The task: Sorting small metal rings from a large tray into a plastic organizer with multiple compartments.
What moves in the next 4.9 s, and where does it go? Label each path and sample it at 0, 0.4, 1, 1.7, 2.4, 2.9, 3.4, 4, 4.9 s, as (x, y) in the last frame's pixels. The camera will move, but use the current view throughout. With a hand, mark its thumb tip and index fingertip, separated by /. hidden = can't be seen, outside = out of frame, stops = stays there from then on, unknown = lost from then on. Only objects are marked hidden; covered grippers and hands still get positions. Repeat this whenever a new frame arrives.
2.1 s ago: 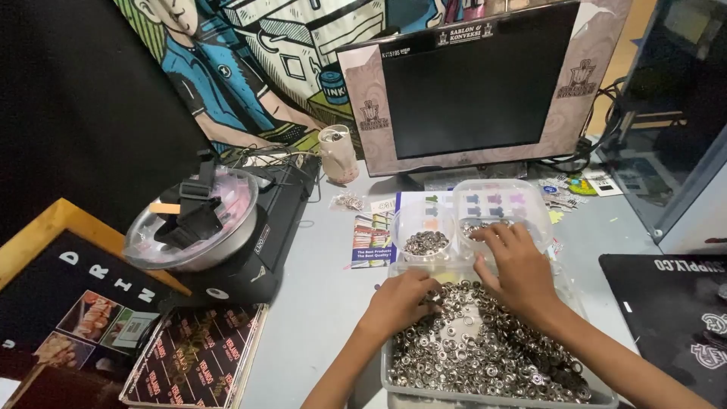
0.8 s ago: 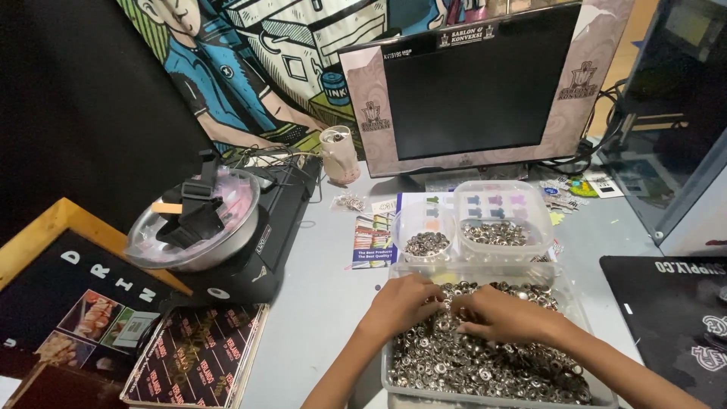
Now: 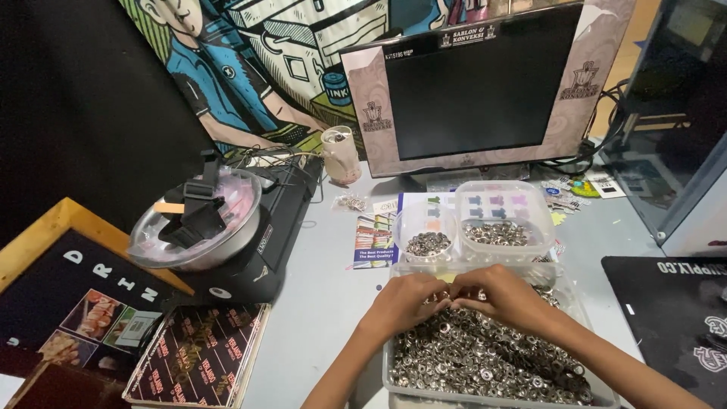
small metal ring: (450, 298) (449, 291) (416, 253) hidden hidden hidden hidden hidden hidden
small metal ring: hidden hidden hidden hidden (448, 290) (449, 286) (450, 286) (453, 280) (433, 261)
left hand: (442, 303)/(442, 297) (446, 296)/(446, 291) (418, 257)/(413, 255) (443, 281)/(440, 278) (441, 298)/(441, 290) (442, 293)/(448, 283) (447, 292)/(447, 285) (452, 289)/(449, 278) (433, 264)/(430, 263)
right hand: (454, 306)/(449, 304) (463, 299)/(456, 292) (463, 298)/(450, 285) (465, 342)/(463, 331) (469, 304)/(449, 282) (455, 292)/(451, 287) (457, 293)/(452, 284) (461, 284)/(455, 270) (459, 279)/(455, 256)

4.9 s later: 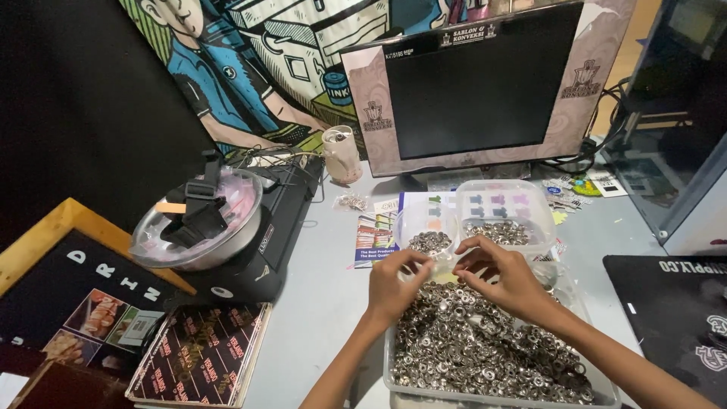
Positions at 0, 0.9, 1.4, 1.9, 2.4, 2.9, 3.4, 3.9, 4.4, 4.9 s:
small metal ring: (433, 260) (415, 247) (417, 247) (427, 254) hidden hidden hidden hidden hidden hidden
small metal ring: hidden hidden hidden hidden (448, 287) (466, 266) hidden hidden hidden hidden
left hand: (433, 263)/(430, 262) (416, 249)/(410, 247) (417, 251)/(412, 250) (425, 258)/(421, 258) (445, 300)/(445, 286) (444, 294)/(443, 287) (440, 296)/(441, 290) (430, 290)/(436, 289) (440, 295)/(443, 288) (440, 292)/(443, 286)
right hand: (459, 279)/(455, 255) (480, 381)/(434, 369) (517, 302)/(512, 318) (482, 319)/(466, 321) (459, 292)/(454, 289) (470, 270)/(460, 264) (476, 257)/(471, 240) (467, 341)/(449, 327) (461, 296)/(450, 286) (485, 237)/(482, 219)

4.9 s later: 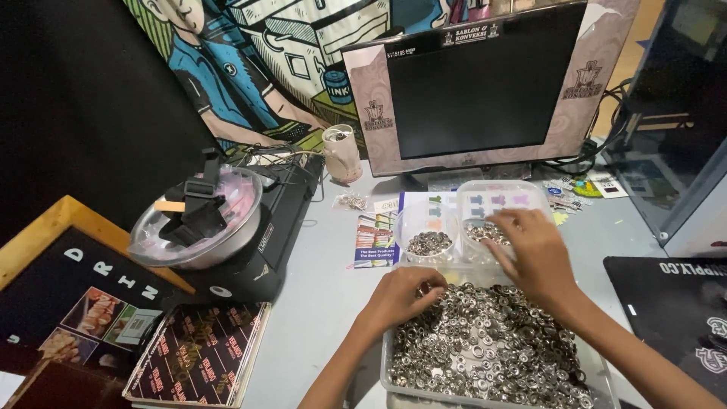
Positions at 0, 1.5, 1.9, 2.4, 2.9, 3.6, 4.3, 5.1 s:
left hand: (442, 293)/(445, 286) (440, 312)/(442, 299) (438, 309)/(441, 298) stops
right hand: (487, 238)/(484, 219) (479, 318)/(475, 321) (478, 323)/(478, 320) (477, 322)/(479, 320) (471, 320)/(475, 318) (475, 328)/(480, 328) (476, 320)/(472, 320) (481, 326)/(477, 328)

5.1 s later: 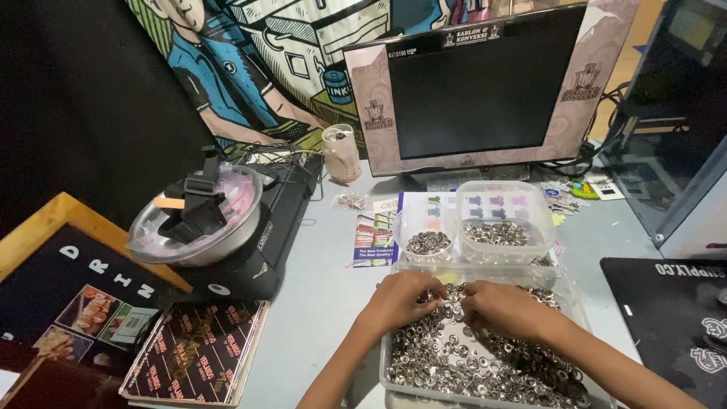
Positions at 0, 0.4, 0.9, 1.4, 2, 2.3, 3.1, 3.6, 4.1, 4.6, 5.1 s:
small metal ring: hidden hidden (451, 289) (414, 240) hidden hidden hidden hidden hidden hidden hidden
small metal ring: hidden hidden hidden hidden hidden (460, 287) (441, 271) (408, 243) hidden hidden hidden
left hand: (439, 304)/(441, 298) (441, 306)/(443, 298) (452, 299)/(455, 288) (411, 247)/(414, 239) (443, 273)/(446, 266) (448, 289)/(453, 284) (439, 275)/(443, 267) (406, 246)/(405, 241) (414, 251)/(413, 242) stops
right hand: (480, 326)/(476, 327) (470, 318)/(473, 317) (453, 293)/(449, 283) (464, 280)/(458, 277) (481, 320)/(475, 319) (475, 317)/(474, 314) (458, 291)/(443, 268) (465, 348)/(452, 339) (486, 379)/(458, 381) (522, 313)/(510, 320) (472, 347)/(471, 344)

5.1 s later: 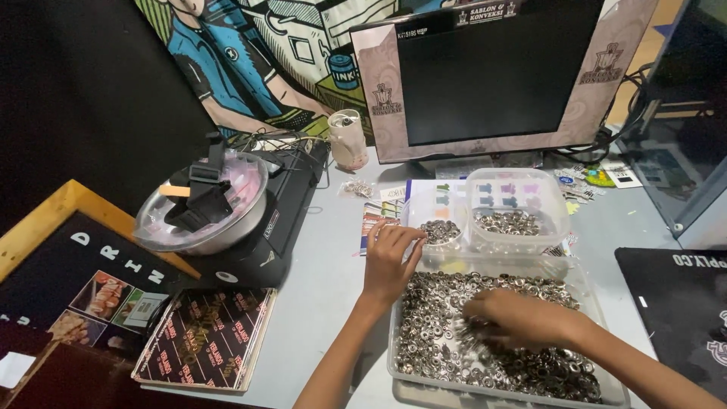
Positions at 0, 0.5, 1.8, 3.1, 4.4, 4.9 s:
left hand: (424, 243)/(425, 235) (423, 244)/(425, 238) (457, 270)/(457, 265) (445, 303)/(455, 299) (447, 317)/(442, 314) (443, 300)/(447, 284)
right hand: (481, 338)/(481, 335) (476, 312)/(478, 309) (472, 272)/(469, 264) (487, 290)/(480, 282) (478, 287)/(462, 276) (486, 302)/(472, 290)

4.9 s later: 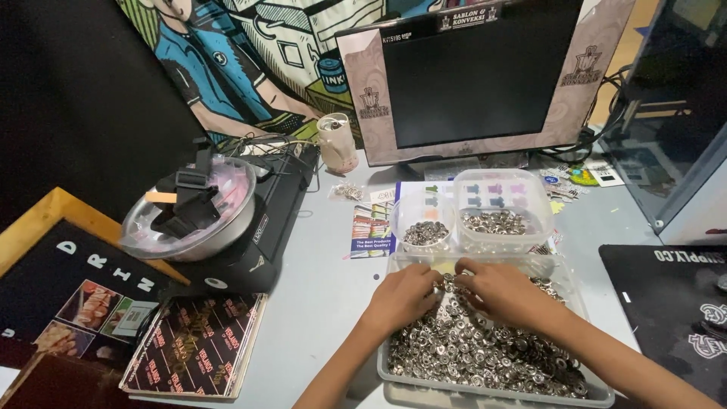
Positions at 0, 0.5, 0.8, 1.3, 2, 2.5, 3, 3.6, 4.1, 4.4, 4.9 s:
right hand: (475, 300)/(461, 289) (479, 288)/(468, 284) (482, 286)/(467, 279) (487, 303)/(467, 292) (481, 297)/(458, 284) (473, 305)/(469, 298) (475, 303)/(469, 295) (477, 303)/(465, 300) (470, 263)/(461, 250) (486, 241)/(480, 229) (473, 293)/(468, 288)

